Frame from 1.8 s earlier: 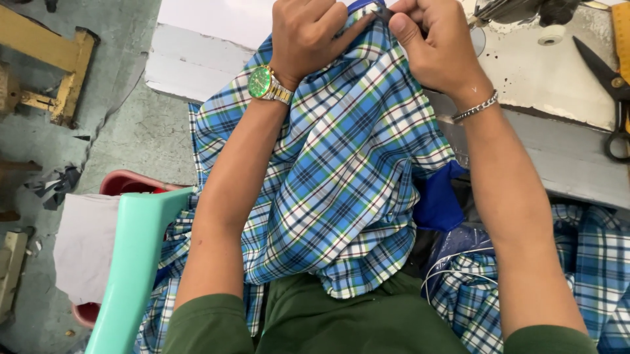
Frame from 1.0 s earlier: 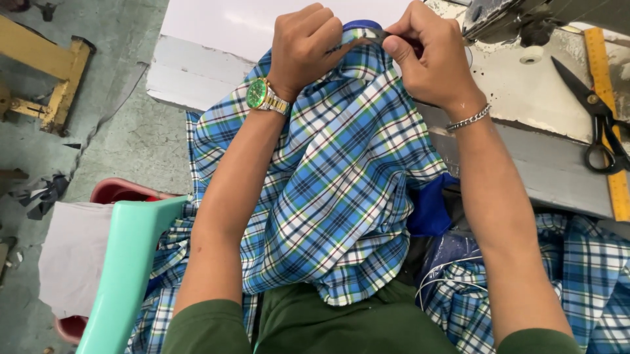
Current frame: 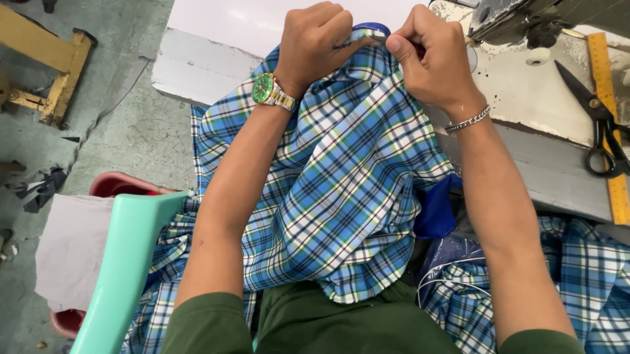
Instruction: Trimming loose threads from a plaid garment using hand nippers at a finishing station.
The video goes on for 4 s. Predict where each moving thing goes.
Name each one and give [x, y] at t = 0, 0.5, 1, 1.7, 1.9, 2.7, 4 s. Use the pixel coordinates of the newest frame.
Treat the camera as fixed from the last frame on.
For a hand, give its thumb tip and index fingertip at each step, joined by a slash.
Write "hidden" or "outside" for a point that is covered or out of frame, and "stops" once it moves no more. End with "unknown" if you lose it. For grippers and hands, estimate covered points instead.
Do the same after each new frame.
blue plaid garment: [328, 174] [326, 174] [327, 176] [326, 176] [326, 177] [330, 182] [344, 152]
red-handled thread nippers: [400, 42] [400, 43] [398, 48] [395, 50] [395, 51] [394, 54] [381, 75]
left hand: [378, 43]/[336, 43] [376, 41]/[336, 44] [382, 48]/[339, 48] [382, 50]/[341, 47] [380, 48]/[341, 47] [377, 49]/[343, 47] [226, 95]/[231, 103]
right hand: [387, 42]/[401, 48] [381, 43]/[397, 45] [381, 48]/[397, 50] [377, 50]/[395, 51] [374, 52]/[392, 51] [373, 52]/[391, 59] [361, 88]/[365, 59]

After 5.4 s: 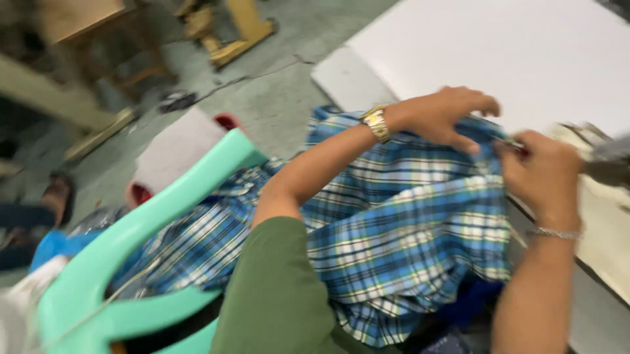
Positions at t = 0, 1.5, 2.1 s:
blue plaid garment: [404, 216] [392, 212] [390, 211]
left hand: [483, 148]/[496, 116] [489, 128]/[474, 118] [499, 136]/[482, 122]
right hand: [498, 147]/[503, 147] [498, 139]/[519, 139] [489, 142]/[509, 146]

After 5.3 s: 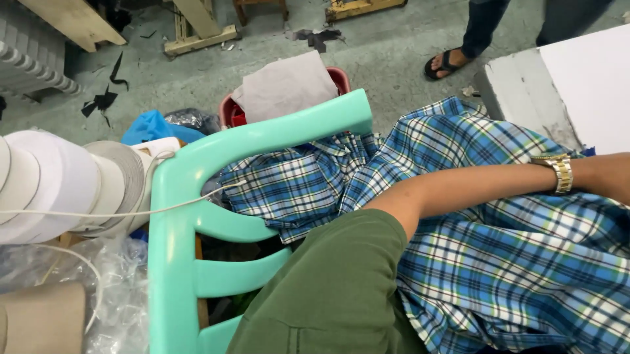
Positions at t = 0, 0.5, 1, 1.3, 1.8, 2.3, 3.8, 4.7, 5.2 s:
blue plaid garment: [492, 226] [489, 234] [477, 238] [502, 248] [504, 252] [504, 251] [506, 253] [505, 255] [493, 252]

